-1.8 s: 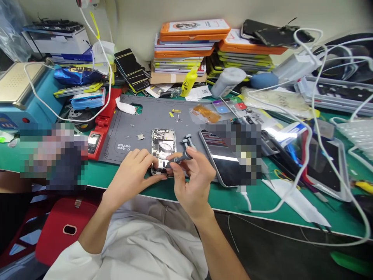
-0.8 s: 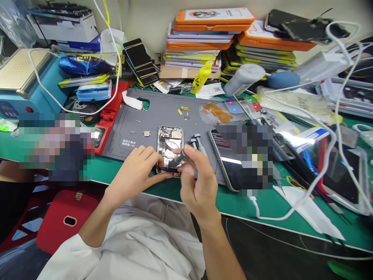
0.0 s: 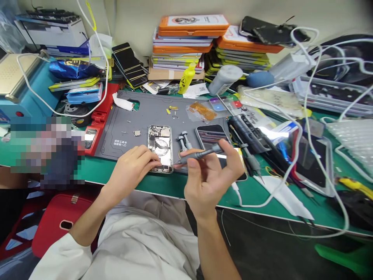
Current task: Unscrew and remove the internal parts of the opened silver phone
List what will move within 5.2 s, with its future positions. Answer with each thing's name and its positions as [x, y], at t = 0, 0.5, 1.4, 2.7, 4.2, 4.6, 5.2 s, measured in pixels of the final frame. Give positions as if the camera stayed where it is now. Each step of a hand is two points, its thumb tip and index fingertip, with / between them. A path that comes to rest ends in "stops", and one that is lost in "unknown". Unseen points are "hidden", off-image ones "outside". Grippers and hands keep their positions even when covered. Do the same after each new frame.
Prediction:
gray precision screwdriver: [201, 155] [183, 162] [179, 159] [187, 156] [209, 158] [216, 158] [201, 160]
left hand: [159, 160]/[157, 164] [156, 153]/[150, 166] [162, 157]/[155, 163] [169, 168]/[168, 166] [165, 165]/[164, 166] [161, 164]/[164, 161] [110, 145]/[114, 146]
right hand: [187, 161]/[218, 143] [172, 169]/[193, 154] [178, 170]/[190, 152] [180, 164]/[199, 145] [193, 163]/[228, 149] [198, 162]/[237, 148] [188, 166]/[230, 148]

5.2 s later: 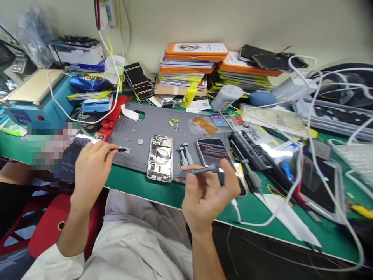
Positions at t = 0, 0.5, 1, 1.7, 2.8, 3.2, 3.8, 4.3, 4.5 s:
gray precision screwdriver: [199, 171] [169, 167] [165, 168] [162, 169] [192, 156] [192, 158] [192, 164] stops
gray precision screwdriver: [189, 156] [189, 156] [189, 156] [189, 156] [192, 159] [193, 160] [179, 166] [168, 162] [168, 162]
left hand: [118, 151]/[121, 152] [119, 146]/[125, 141] [139, 161]/[141, 164] [152, 175]/[152, 175] [152, 170]/[153, 174] [153, 172]/[153, 175] [144, 165]/[147, 167] [146, 167]/[148, 170] [146, 168]/[148, 171]
right hand: [188, 177]/[226, 162] [165, 175]/[178, 157] [164, 176]/[171, 159] [164, 179]/[169, 160] [190, 154]/[187, 144] [186, 156]/[186, 152] [170, 168]/[175, 163] [160, 168]/[166, 153] [161, 167]/[167, 153]

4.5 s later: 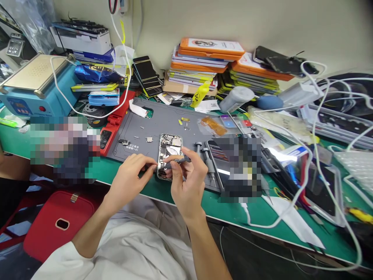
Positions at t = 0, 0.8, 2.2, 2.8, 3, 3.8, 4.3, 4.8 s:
gray precision screwdriver: [181, 159] [168, 162] [176, 163] [185, 164] [199, 165] [182, 167] [180, 168] [194, 168]
left hand: [154, 165]/[156, 168] [155, 166]/[156, 169] [158, 168]/[159, 169] [159, 168]/[158, 170] [160, 170]/[159, 171] stops
right hand: [172, 165]/[181, 150] [165, 166]/[163, 150] [168, 168]/[181, 147] [174, 169]/[193, 151] [184, 169]/[207, 151] [172, 171]/[182, 156] [182, 175]/[187, 157] [181, 172]/[203, 156]

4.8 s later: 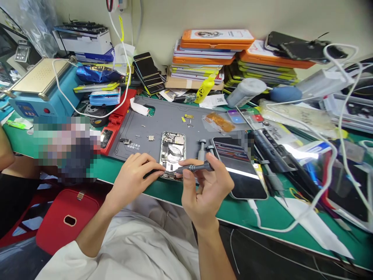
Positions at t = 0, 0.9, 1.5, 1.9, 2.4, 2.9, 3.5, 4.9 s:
gray precision screwdriver: [193, 167] [180, 174] [173, 171] [173, 171] [174, 176] [175, 160] [211, 153] [220, 166]
small metal bracket: hidden hidden hidden hidden [162, 166] [152, 160] [140, 152] hidden
left hand: [163, 170]/[163, 170] [158, 166]/[160, 168] [160, 169]/[160, 172] [158, 168]/[159, 170] [156, 166]/[158, 170] [123, 156]/[127, 159] [134, 156]/[137, 158] [147, 148]/[143, 149]
right hand: [182, 171]/[203, 155] [173, 171]/[166, 168] [171, 172]/[164, 170] [171, 171]/[164, 170] [175, 176]/[165, 166] [164, 159]/[160, 162] [208, 151]/[216, 126] [203, 170]/[227, 151]

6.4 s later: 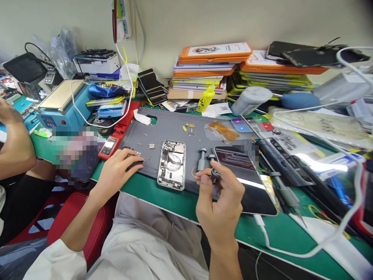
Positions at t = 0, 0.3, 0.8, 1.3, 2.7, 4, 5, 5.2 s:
gray precision screwdriver: [213, 176] [214, 175] [213, 175] [209, 177] [171, 191] [169, 191] [180, 174] [179, 174]
left hand: [141, 164]/[143, 161] [140, 164]/[142, 161] [167, 181]/[166, 180] [169, 182]/[166, 179] [159, 184]/[165, 182] [157, 182]/[164, 182] [160, 182]/[165, 181] [160, 182]/[165, 181]
right hand: [199, 179]/[211, 164] [200, 179]/[211, 164] [201, 178]/[210, 164] [198, 180]/[205, 166] [174, 186]/[169, 178] [174, 187]/[167, 178] [174, 173]/[171, 171] [172, 174]/[170, 172]

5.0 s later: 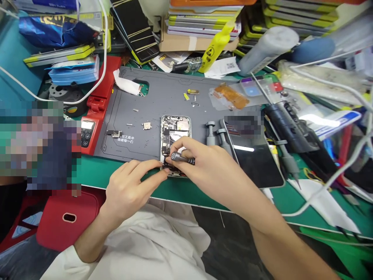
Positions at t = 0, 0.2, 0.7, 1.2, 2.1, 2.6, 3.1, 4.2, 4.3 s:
gray precision screwdriver: [182, 159] [180, 158] [178, 158] [273, 150] [202, 136] stops
gray precision screwdriver: [210, 136] [210, 136] [210, 136] [210, 136] [238, 165] [213, 164] [210, 165] [232, 169] [209, 160]
left hand: [160, 173]/[168, 172] [160, 173]/[167, 172] [160, 173]/[167, 172] [152, 166]/[157, 160] [162, 166]/[162, 169] [165, 169]/[165, 171] [165, 169]/[164, 171] [157, 166]/[160, 170] [160, 167]/[163, 172]
right hand: [175, 158]/[171, 156] [172, 159]/[169, 158] [170, 158]/[168, 157] [247, 152]/[287, 115] [238, 166]/[281, 144] [208, 166]/[240, 151] [206, 166]/[234, 154] [197, 171]/[253, 166] [188, 164]/[227, 152]

